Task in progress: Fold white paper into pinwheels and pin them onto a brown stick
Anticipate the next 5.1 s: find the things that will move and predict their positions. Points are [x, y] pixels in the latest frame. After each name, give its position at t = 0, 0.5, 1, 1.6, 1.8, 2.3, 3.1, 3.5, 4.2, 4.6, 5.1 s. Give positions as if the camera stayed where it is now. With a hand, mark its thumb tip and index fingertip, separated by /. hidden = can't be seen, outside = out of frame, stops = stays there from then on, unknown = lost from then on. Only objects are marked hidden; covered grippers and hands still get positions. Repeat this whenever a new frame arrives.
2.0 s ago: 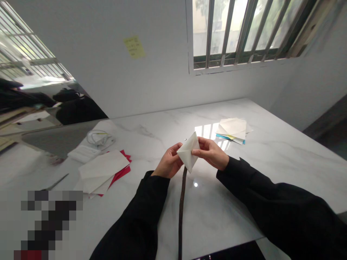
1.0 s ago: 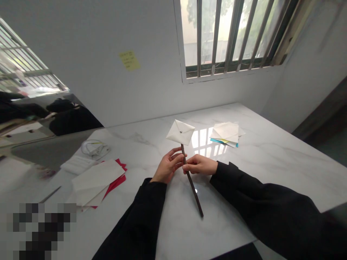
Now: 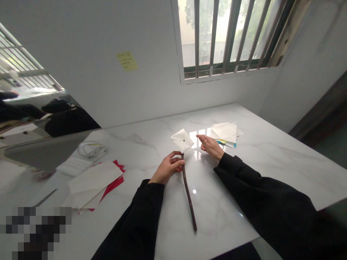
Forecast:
right hand: [199, 136]/[196, 142] [198, 137]/[197, 146] [199, 135]/[197, 146] [198, 135]/[195, 144] [194, 139]/[201, 156] [196, 138]/[193, 148] [197, 137]/[201, 153] [197, 136]/[197, 149] [199, 134]/[202, 149] [198, 135]/[198, 148] [199, 134]/[198, 137]

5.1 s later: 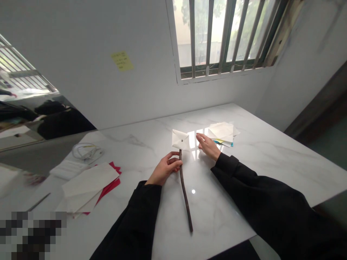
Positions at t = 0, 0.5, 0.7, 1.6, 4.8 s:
white paper pinwheel: [181, 140] [180, 141] [180, 140] [158, 135] [168, 152]
brown wooden stick: [184, 191] [184, 191] [184, 192] [184, 171] [194, 188]
small metal pin: [182, 140] [181, 141] [182, 140] [159, 134] hidden
left hand: [185, 162]/[182, 156] [184, 162]/[181, 155] [184, 162]/[182, 156] [173, 152]/[168, 149] [167, 151]/[165, 150]
right hand: [196, 134]/[195, 137] [194, 135]/[200, 149] [194, 137]/[194, 144] [182, 155]/[183, 168] outside

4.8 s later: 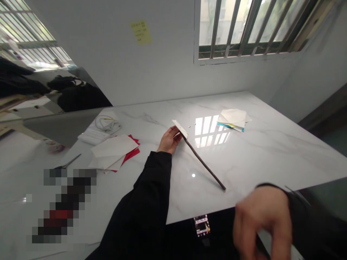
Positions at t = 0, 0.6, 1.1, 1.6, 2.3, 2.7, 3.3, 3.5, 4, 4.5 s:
white paper pinwheel: [180, 129] [182, 128] [188, 131] stops
brown wooden stick: [202, 162] [206, 165] [212, 170] [212, 170] [212, 172] [211, 173] [206, 173] [208, 173] [201, 176] [194, 176]
small metal pin: hidden [183, 128] [189, 131] [189, 131] [189, 131] [189, 131] [190, 132] [189, 133] hidden hidden
left hand: [180, 127]/[177, 127] [182, 127]/[182, 126] [189, 130]/[190, 129] [190, 131]/[190, 130] [190, 132]/[190, 131] [190, 131]/[189, 131] [190, 131]/[191, 127] [190, 131]/[191, 126] [189, 132]/[189, 126] [184, 136]/[183, 133]
right hand: [263, 251]/[246, 248] [196, 130]/[193, 128] [194, 135]/[192, 130] [193, 136]/[192, 131] [194, 136]/[191, 130] [194, 136]/[192, 130] [194, 136]/[191, 130] [194, 136]/[191, 130] [194, 136]/[192, 130] [195, 133]/[195, 128]

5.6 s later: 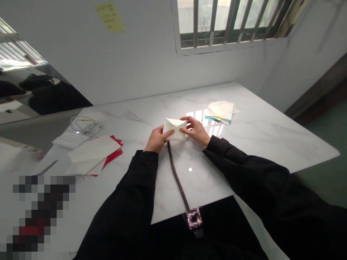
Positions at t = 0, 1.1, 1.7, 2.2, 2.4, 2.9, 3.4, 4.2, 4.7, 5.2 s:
white paper pinwheel: [175, 129] [176, 130] [176, 132] [176, 132] [175, 133] [175, 132] [173, 132] [169, 128] [167, 125] [165, 124]
left hand: [176, 130]/[175, 126] [177, 128]/[176, 129] [178, 128]/[177, 130] [178, 129]/[177, 130] [179, 129]/[177, 130] [179, 130]/[177, 130] [177, 130]/[175, 129] [167, 124]/[162, 120] [166, 125]/[160, 117] [162, 123]/[160, 118]
right hand: [180, 130]/[180, 120] [177, 131]/[177, 131] [178, 132]/[178, 133] [178, 133]/[178, 134] [178, 134]/[178, 134] [178, 132]/[178, 132] [180, 132]/[178, 133] [210, 142]/[208, 139] [200, 140]/[199, 141] [181, 120]/[180, 120]

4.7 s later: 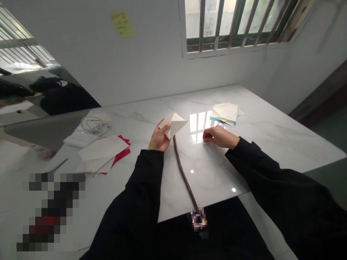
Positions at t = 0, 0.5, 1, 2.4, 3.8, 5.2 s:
white paper pinwheel: [173, 125] [171, 124] [173, 124] [175, 126] [181, 127] [180, 123]
left hand: [173, 125]/[167, 117] [170, 122]/[167, 118] [170, 123]/[169, 119] [170, 122]/[170, 119] [176, 130]/[171, 120] [179, 130]/[174, 118]
right hand: [205, 140]/[205, 141] [186, 121]/[185, 121] [188, 123]/[188, 122] [189, 124]/[186, 124] [192, 127]/[186, 121] [190, 128]/[187, 118]

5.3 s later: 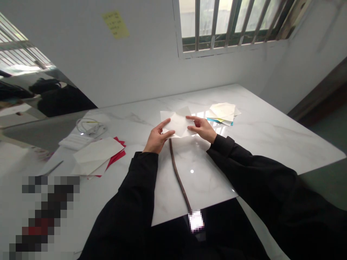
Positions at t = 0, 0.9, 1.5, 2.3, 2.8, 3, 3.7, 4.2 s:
white paper pinwheel: [176, 123] [178, 125] [179, 121] [176, 121] [162, 123] [141, 133] [95, 154] [92, 153]
left hand: [176, 132]/[171, 119] [172, 132]/[169, 117] [170, 129]/[166, 117] [169, 127]/[168, 117] [153, 127]/[157, 119] unknown
right hand: [187, 128]/[185, 118] [190, 124]/[187, 116] [190, 122]/[188, 114] [189, 121]/[186, 114] [186, 127]/[182, 119] [187, 124]/[184, 118] [189, 123]/[188, 119] [214, 115]/[216, 108]

